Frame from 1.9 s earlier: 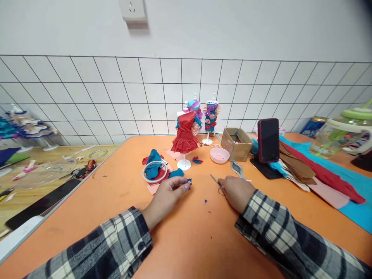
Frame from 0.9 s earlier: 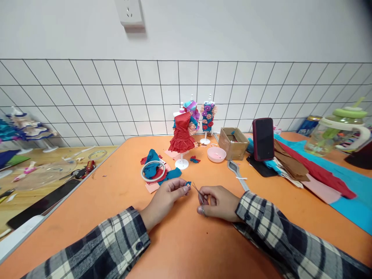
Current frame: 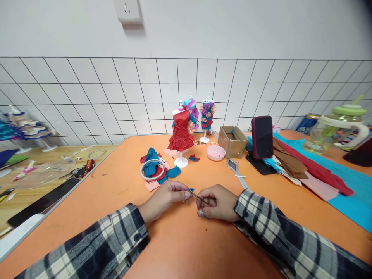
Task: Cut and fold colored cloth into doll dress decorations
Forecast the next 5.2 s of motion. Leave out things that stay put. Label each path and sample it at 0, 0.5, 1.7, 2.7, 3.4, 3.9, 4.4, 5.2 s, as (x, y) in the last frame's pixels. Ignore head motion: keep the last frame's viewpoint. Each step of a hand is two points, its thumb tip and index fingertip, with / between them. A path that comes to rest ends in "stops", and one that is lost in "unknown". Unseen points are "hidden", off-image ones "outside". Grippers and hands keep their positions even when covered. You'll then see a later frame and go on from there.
small metal scissors: (201, 199) (202, 199) (202, 201) (213, 181) (212, 174) stops
left hand: (192, 195)/(190, 200) (193, 197)/(190, 201) (191, 198)/(190, 201) (192, 186)/(192, 186) (191, 182)/(195, 184) (196, 193)/(196, 190) (195, 188)/(193, 192) (195, 190)/(195, 182)
right hand: (198, 215)/(201, 212) (200, 215)/(200, 212) (201, 217)/(202, 213) (203, 183)/(199, 177) (196, 187)/(200, 187) (196, 191)/(200, 190) (192, 197)/(196, 196) (196, 197)/(198, 195)

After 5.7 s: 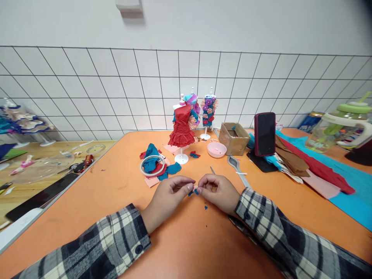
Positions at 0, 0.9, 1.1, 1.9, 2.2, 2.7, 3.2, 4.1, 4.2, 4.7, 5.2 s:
small teal and pink cloth decoration: (194, 191) (193, 183) (194, 189) (197, 189) (196, 191) (195, 187) (194, 186) (194, 182) (196, 181) (197, 187) (198, 189)
left hand: (194, 186)/(196, 185) (195, 186)/(192, 185) (197, 193)/(194, 193) (195, 189)/(194, 191) (196, 192)/(195, 194) (198, 192)/(196, 188) (197, 189)/(196, 192) stops
right hand: (196, 191)/(199, 192) (198, 183)/(197, 181) (196, 189)/(195, 185) (195, 184)/(198, 187) (194, 192)/(196, 189) (195, 187)/(198, 185) (196, 185)/(197, 183) (198, 186)/(199, 185) (197, 187)/(199, 186) (194, 193)/(201, 193) (194, 194)/(202, 195)

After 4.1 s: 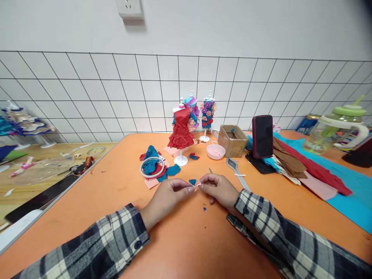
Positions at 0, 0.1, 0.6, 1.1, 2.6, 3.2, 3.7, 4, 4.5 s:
small teal and pink cloth decoration: (194, 184) (195, 183) (196, 189) (197, 190) (197, 194) (198, 188) (196, 190) (195, 183) (193, 185)
right hand: (197, 187)/(198, 187) (196, 189)/(198, 188) (193, 195)/(200, 195) (193, 196)/(201, 196) (197, 192)/(196, 188) (196, 186)/(198, 189) (196, 191)/(198, 190) (196, 187)/(197, 183) (196, 186)/(197, 185)

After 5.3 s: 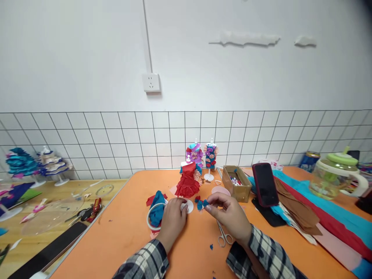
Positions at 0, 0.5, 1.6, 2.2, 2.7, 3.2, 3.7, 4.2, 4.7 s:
small teal and pink cloth decoration: (201, 204) (194, 184) (197, 179) stops
left hand: (185, 207)/(186, 203) (190, 199)/(191, 203) (192, 205)/(193, 208) (191, 204)/(192, 208) (192, 206)/(192, 212) (191, 207)/(192, 211) (192, 206)/(191, 211) (193, 204)/(192, 207) (187, 205)/(186, 208)
right hand: (206, 207)/(207, 206) (198, 186)/(201, 184) (203, 179)/(203, 181) (200, 180)/(198, 179) (201, 182)/(199, 182) (201, 182)/(201, 183) (199, 184)/(203, 180) (214, 182)/(215, 171) (218, 218)/(218, 218)

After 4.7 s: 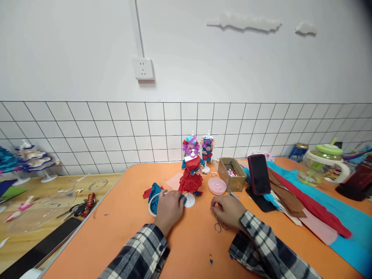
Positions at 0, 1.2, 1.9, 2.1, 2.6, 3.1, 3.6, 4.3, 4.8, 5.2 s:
small metal scissors: (218, 222) (209, 218) (208, 218) (208, 218) (210, 217) (211, 217) (210, 218) (208, 216) (201, 260) (199, 262)
teal cloth piece: hidden (178, 206) (182, 219) (181, 225) (185, 224) (174, 227) (176, 224) (175, 227) (182, 238) (183, 245)
left hand: (183, 197)/(182, 199) (152, 203)/(155, 202) (158, 220)/(164, 215) (160, 216)/(162, 209) (188, 225)/(186, 228) (179, 219)/(180, 224) (179, 227)/(181, 217) (177, 224)/(180, 212) (188, 250)/(188, 215) (191, 256)/(192, 216)
right hand: (213, 207)/(213, 207) (218, 219)/(212, 219) (186, 242)/(179, 239) (190, 226)/(181, 220) (191, 223)/(185, 221) (222, 220)/(216, 212) (220, 222)/(214, 219) (208, 220)/(202, 214) (200, 278)/outside outside

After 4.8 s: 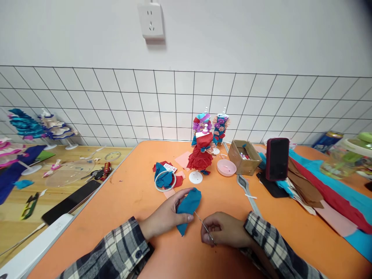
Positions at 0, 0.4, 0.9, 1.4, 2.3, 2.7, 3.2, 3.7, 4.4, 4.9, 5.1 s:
teal cloth piece: (188, 208) (189, 214) (188, 215) (187, 215) (188, 215) (186, 220) (187, 222) (187, 224) (188, 219) (189, 219) (188, 216)
left hand: (194, 219)/(194, 189) (197, 225)/(198, 191) (191, 222)/(195, 207) (193, 218)/(190, 221) (192, 215)/(195, 209) (192, 216)/(194, 218) (194, 221)/(193, 224) (197, 227)/(193, 228) (195, 218)/(193, 224) (196, 220)/(197, 221) (191, 213)/(196, 208)
right hand: (203, 242)/(204, 244) (203, 247)/(202, 249) (207, 246)/(201, 251) (206, 243)/(196, 250) (209, 238)/(198, 246) (208, 241)/(197, 250) (209, 243)/(197, 253) (209, 245)/(204, 254) (207, 242)/(197, 249) (206, 242)/(199, 247) (205, 241)/(197, 243)

